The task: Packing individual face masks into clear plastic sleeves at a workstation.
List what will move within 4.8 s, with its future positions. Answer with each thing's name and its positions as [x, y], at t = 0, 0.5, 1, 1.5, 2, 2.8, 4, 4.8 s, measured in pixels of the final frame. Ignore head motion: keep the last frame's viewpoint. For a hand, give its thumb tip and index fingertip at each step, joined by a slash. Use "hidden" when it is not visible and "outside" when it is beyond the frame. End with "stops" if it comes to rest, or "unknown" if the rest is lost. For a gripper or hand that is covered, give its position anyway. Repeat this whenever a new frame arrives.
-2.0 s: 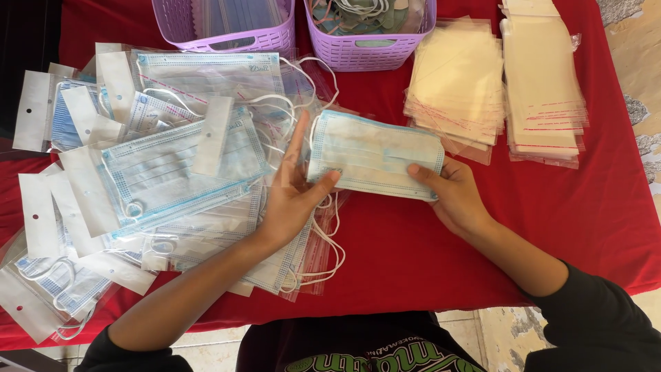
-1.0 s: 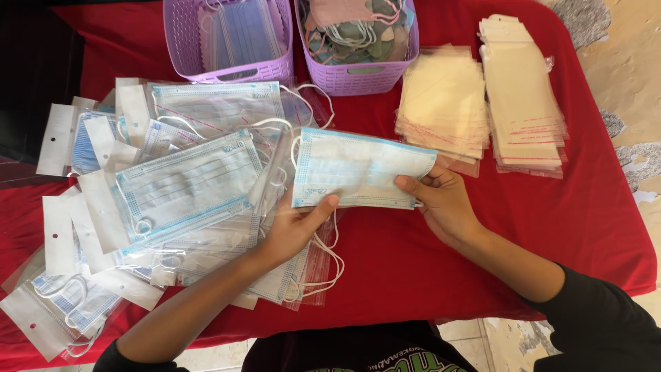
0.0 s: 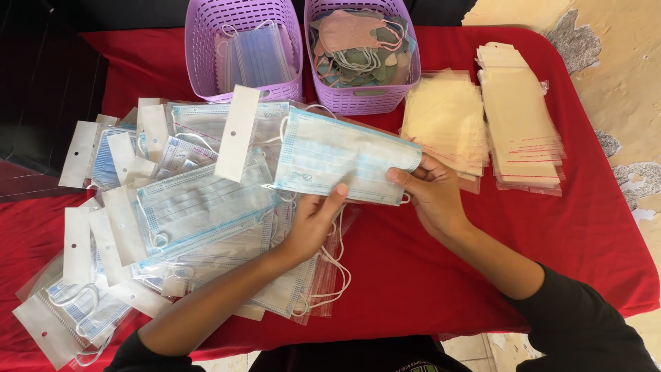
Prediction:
light blue surgical mask: [346, 157] [363, 144] [319, 161] [259, 164] [254, 171] stops
clear plastic sleeve with white header: [322, 153] [348, 139] [303, 161] [247, 169] [243, 175] stops
white-blue surgical mask: [260, 58] [260, 58] [260, 58] [260, 58] [260, 58] [254, 77] [373, 225] [374, 202]
left hand: [371, 204]/[378, 183] [366, 212]/[366, 209] [352, 197]/[353, 191] [310, 196]/[294, 175] [269, 46]/[267, 42] [279, 55]/[271, 53] [365, 213]/[377, 203] [344, 191]/[346, 186]
right hand: [387, 174]/[392, 154] [409, 167]/[413, 150] [398, 179]/[391, 166] [362, 250]/[349, 212] [362, 255]/[351, 216] [368, 242]/[352, 225] [415, 185]/[382, 182] [511, 114]/[508, 99]

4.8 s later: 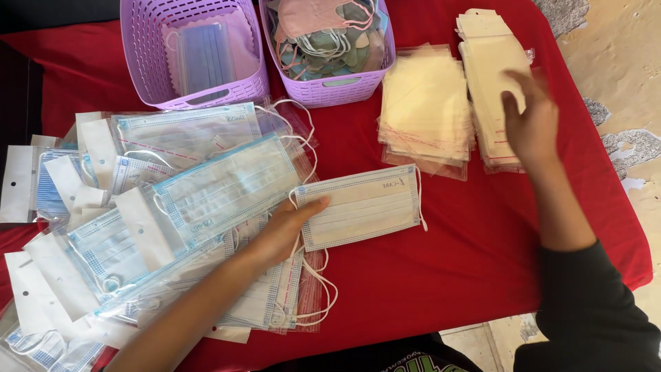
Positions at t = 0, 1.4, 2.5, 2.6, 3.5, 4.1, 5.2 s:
white-blue surgical mask: [359, 207] [355, 192] [403, 131] [411, 125] [367, 174] [364, 170] [340, 168]
clear plastic sleeve with white header: [500, 83] [300, 188] [240, 179] [242, 165] [258, 172] [262, 173] [283, 161]
left hand: [325, 200]/[329, 190] [299, 185]/[314, 162] [303, 184]/[291, 165] [302, 185]/[288, 165] [309, 188]/[287, 145] [310, 187]/[288, 144] [306, 191]/[312, 176]
right hand: [500, 97]/[497, 80] [397, 166]/[390, 159] [444, 124]/[441, 115] [455, 121]/[448, 112] [412, 150]/[410, 148] [406, 158]/[402, 151] [402, 162]/[404, 154]

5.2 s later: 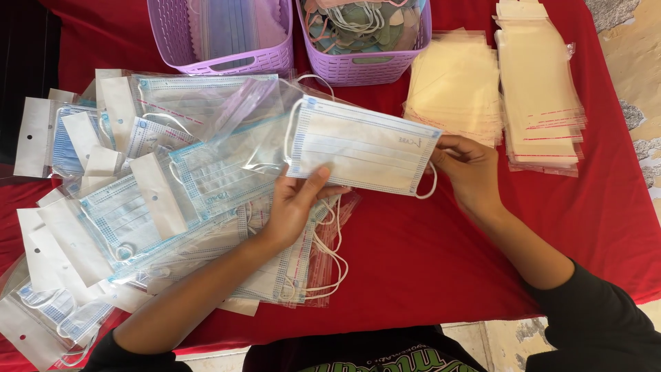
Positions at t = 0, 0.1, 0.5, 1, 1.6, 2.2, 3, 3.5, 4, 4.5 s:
white-blue surgical mask: [362, 147] [369, 149] [362, 146] [362, 143] [351, 170] [341, 130] [257, 174] [254, 183] stops
clear plastic sleeve with white header: [305, 134] [311, 134] [308, 135] [305, 137] [324, 168] [321, 120] [241, 173] [241, 181] stops
left hand: [326, 167]/[333, 153] [334, 171]/[341, 155] [323, 166]/[328, 148] [330, 168]/[336, 149] [359, 193]/[363, 171] [364, 209]/[364, 182] [287, 195]/[289, 165] [278, 147]/[280, 119] [246, 14]/[242, 7] [265, 48]/[231, 4]
right hand: [424, 147]/[427, 139] [426, 148]/[427, 139] [424, 153]/[418, 142] [422, 159]/[421, 146] [408, 172]/[409, 167] [405, 155]/[406, 151] [399, 180]/[384, 174] [369, 238]/[355, 197] [369, 241]/[358, 204] [369, 230]/[356, 210]

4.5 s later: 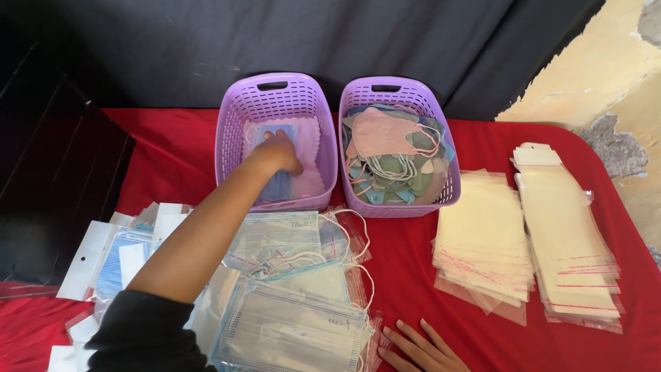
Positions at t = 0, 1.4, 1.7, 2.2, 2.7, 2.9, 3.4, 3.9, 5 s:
white-blue surgical mask: [275, 170] [402, 370] [416, 337] [416, 339] [404, 341] [406, 349] [403, 334] [400, 321] [444, 295]
clear plastic sleeve with white header: [563, 227] [563, 227] [563, 227] [563, 227] [562, 223] [509, 228] [381, 328] [354, 332] [310, 263]
left hand: [301, 172]/[277, 133] [374, 323]/[389, 302] [354, 325]/[372, 281] [381, 322]/[381, 310] [367, 321]/[371, 297] [374, 328]/[377, 301] [362, 333]/[368, 293] [347, 300]/[349, 273] [352, 310]/[335, 252]
right hand: outside/[380, 349] [459, 312]/[454, 267] [459, 291]/[454, 279] [544, 246]/[538, 234] [567, 232]/[570, 228] [505, 272]/[503, 269] [430, 352]/[419, 316] [457, 298]/[444, 276] [492, 288]/[488, 266]

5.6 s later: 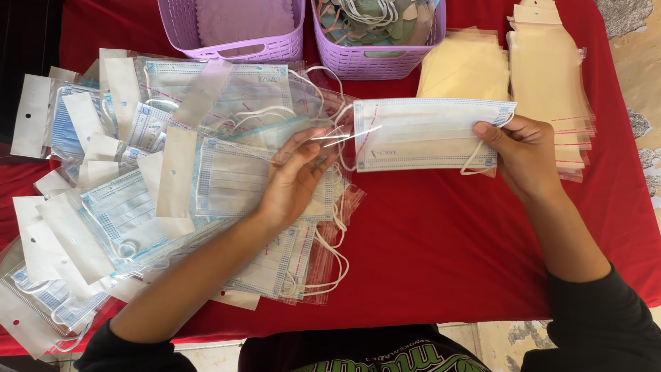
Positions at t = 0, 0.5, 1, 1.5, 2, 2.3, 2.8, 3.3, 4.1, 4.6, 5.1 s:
white-blue surgical mask: [430, 134] [464, 146] [433, 161] [421, 166] [410, 151] [418, 137] [405, 144] [390, 146] [380, 157] [364, 148] [372, 142]
clear plastic sleeve with white header: [289, 116] [278, 114] [297, 122] [300, 118] [299, 114] [299, 115] [300, 117] [306, 122] [354, 152] [352, 146] [343, 141]
left hand: [317, 148]/[321, 132] [323, 148]/[306, 112] [337, 163]/[326, 126] [334, 156]/[320, 116] [339, 161]/[320, 115] [339, 158]/[315, 109] [343, 163]/[311, 108] [348, 166]/[316, 110] [357, 183]/[355, 158] [361, 181]/[351, 154] [342, 158]/[347, 152]
right hand: [480, 127]/[479, 112] [513, 125]/[515, 123] [481, 143]/[472, 126] [468, 147]/[460, 133] [455, 144]/[449, 134] [461, 136]/[462, 125] [458, 150]/[460, 141] [443, 159]/[439, 156] [430, 156]/[429, 152] [418, 164]/[417, 158] [424, 146]/[427, 142]

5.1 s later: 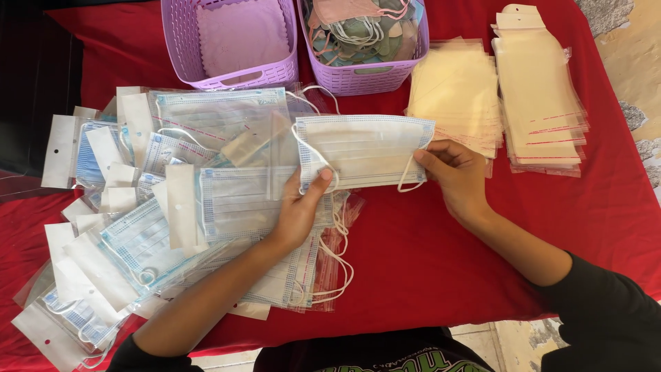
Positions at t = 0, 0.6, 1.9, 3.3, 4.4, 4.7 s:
white-blue surgical mask: [364, 152] [332, 158] [328, 143] [223, 167] [241, 147] [241, 147]
clear plastic sleeve with white header: [330, 153] [301, 157] [313, 141] [210, 169] [231, 148] [231, 148]
pink folded face mask: [343, 9] [343, 9] [343, 9] [343, 9] outside outside
left hand: [334, 169]/[340, 162] [353, 194]/[349, 165] [341, 185]/[336, 163] [290, 171]/[267, 148] [320, 5]/outside outside
right hand: [414, 152]/[417, 147] [391, 160]/[394, 157] [396, 150]/[393, 131] [388, 234]/[379, 202] [390, 229]/[378, 203] [389, 228]/[378, 202]

